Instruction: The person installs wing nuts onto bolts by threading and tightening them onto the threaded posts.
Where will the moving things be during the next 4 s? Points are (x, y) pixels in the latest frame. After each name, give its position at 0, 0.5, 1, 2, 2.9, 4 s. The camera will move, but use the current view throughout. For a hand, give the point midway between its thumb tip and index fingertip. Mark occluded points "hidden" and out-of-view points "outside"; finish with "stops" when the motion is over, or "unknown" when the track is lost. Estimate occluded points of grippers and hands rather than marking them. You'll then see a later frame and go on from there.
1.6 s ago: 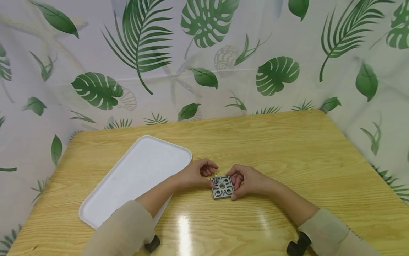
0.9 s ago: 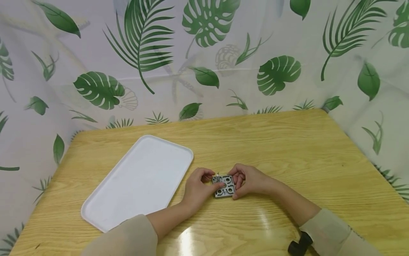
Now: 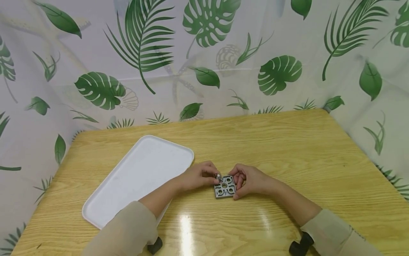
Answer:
left hand: (225, 175) (224, 175) (219, 168) (226, 175) stops

